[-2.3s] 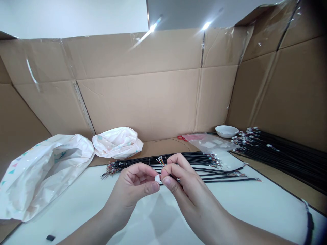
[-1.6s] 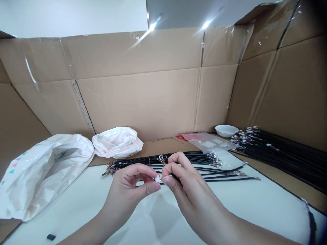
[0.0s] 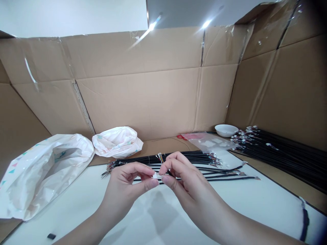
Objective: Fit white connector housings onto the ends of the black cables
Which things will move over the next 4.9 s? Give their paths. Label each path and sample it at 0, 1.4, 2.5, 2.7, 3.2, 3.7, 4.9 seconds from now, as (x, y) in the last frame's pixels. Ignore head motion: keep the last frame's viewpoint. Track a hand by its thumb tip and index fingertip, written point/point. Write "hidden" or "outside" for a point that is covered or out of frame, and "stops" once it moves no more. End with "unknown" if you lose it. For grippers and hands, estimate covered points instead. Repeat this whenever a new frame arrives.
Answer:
black cable with wire terminals: (171, 174) (168, 170) (161, 170) (160, 171) (160, 175) stops
left hand: (157, 180)/(153, 176) (155, 180)/(150, 176) (154, 179)/(153, 175) (155, 179)/(153, 175) (155, 180)/(155, 178) (154, 181)/(156, 179) (153, 180)/(161, 183)
right hand: (167, 173)/(161, 179) (167, 171)/(164, 165) (164, 168)/(167, 186) (164, 169)/(168, 188) (163, 173)/(169, 190) stops

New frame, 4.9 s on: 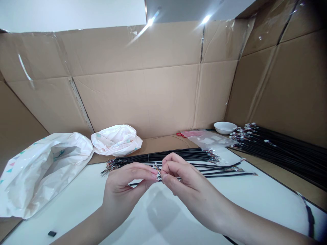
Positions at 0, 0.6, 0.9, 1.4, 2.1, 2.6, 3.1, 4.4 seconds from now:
white connector housing: (158, 177) (158, 178) (157, 178) (154, 174) (157, 179) (154, 172) (150, 174) (154, 173)
black cable with wire terminals: (160, 174) (159, 174) (159, 173) (175, 179) (174, 182) (199, 218) (196, 219) (198, 221)
left hand: (153, 177)/(160, 181) (155, 178)/(160, 182) (156, 181)/(159, 181) (156, 178)/(153, 174) (159, 183)/(159, 180) (152, 174)/(152, 174) (151, 174)/(153, 162) (153, 175)/(155, 165)
right hand: (163, 172)/(169, 188) (161, 172)/(166, 188) (161, 171)/(166, 189) (163, 173)/(164, 181) (163, 173)/(164, 187) (158, 172)/(158, 169) (156, 171)/(157, 171) (157, 173)/(156, 173)

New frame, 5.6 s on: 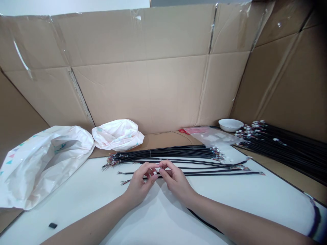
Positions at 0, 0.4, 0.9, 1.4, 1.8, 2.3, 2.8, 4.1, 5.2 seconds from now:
white connector housing: (157, 170) (156, 168) (156, 171) (156, 172) (155, 173) (153, 177) (152, 177) (142, 172) (138, 185)
black cable with wire terminals: (203, 221) (202, 221) (204, 222) (205, 223) (204, 223) (203, 222) (200, 221) (170, 189) (144, 174)
left hand: (157, 174)/(160, 168) (156, 174)/(158, 167) (155, 171)/(158, 172) (156, 171)/(156, 174) (158, 173)/(156, 179) (157, 171)/(155, 176) (156, 170)/(153, 174) (144, 161)/(145, 162) (135, 164)/(139, 170)
right hand: (159, 168)/(158, 169) (160, 168)/(160, 172) (160, 170)/(159, 174) (160, 172)/(158, 175) (161, 172)/(158, 174) (162, 173)/(157, 176) (162, 171)/(156, 174) (167, 172)/(145, 158) (145, 169)/(141, 182)

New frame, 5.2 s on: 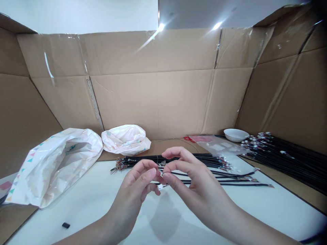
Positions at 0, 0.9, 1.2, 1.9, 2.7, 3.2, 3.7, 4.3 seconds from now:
white connector housing: (160, 186) (161, 182) (163, 180) (163, 180) (161, 180) (162, 180) (161, 179) (162, 182)
black cable with wire terminals: (165, 176) (172, 177) (172, 177) (172, 179) (168, 175) (182, 185) (167, 175) (167, 174)
left hand: (156, 167)/(158, 173) (164, 174)/(163, 175) (166, 176)/(163, 176) (164, 175)/(162, 182) (158, 175)/(160, 183) (161, 174)/(160, 181) (158, 172)/(158, 181) (161, 177)/(160, 176)
right hand: (166, 172)/(163, 183) (169, 173)/(168, 181) (170, 174)/(170, 183) (172, 174)/(170, 182) (166, 176)/(167, 183) (170, 174)/(169, 183) (166, 176)/(165, 183) (165, 172)/(168, 183)

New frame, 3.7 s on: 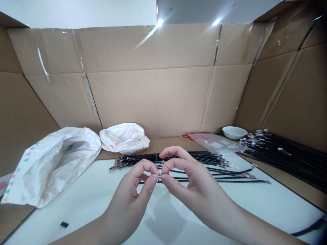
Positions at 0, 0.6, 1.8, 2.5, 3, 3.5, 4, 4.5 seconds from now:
black cable with wire terminals: (165, 174) (165, 173) (169, 179) (169, 179) (170, 179) (169, 178) (170, 179) (168, 173)
left hand: (156, 171)/(156, 180) (159, 175)/(157, 175) (161, 172)/(153, 173) (163, 172)/(152, 176) stops
right hand: (163, 175)/(162, 182) (163, 171)/(165, 181) (173, 171)/(168, 184) (171, 171)/(167, 183) (169, 174)/(166, 187) (170, 171)/(168, 182) (170, 173)/(166, 184) (168, 171)/(167, 180)

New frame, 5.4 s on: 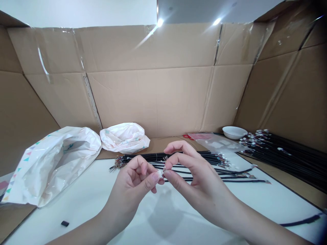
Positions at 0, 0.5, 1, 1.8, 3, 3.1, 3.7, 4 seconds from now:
black cable with wire terminals: (169, 171) (178, 179) (179, 182) (167, 170) (177, 185) (177, 185) (177, 186) (178, 181)
left hand: (162, 171)/(143, 178) (160, 170)/(142, 176) (159, 169)/(141, 177) (153, 177)/(150, 188) (158, 176)/(162, 180) (159, 176)/(163, 180) (151, 175)/(157, 181) (160, 170)/(158, 185)
right hand: (168, 168)/(167, 177) (168, 167)/(166, 175) (169, 167)/(166, 174) (164, 168)/(164, 178) (166, 172)/(164, 179) (166, 172)/(164, 180) (162, 173)/(160, 180) (164, 171)/(162, 179)

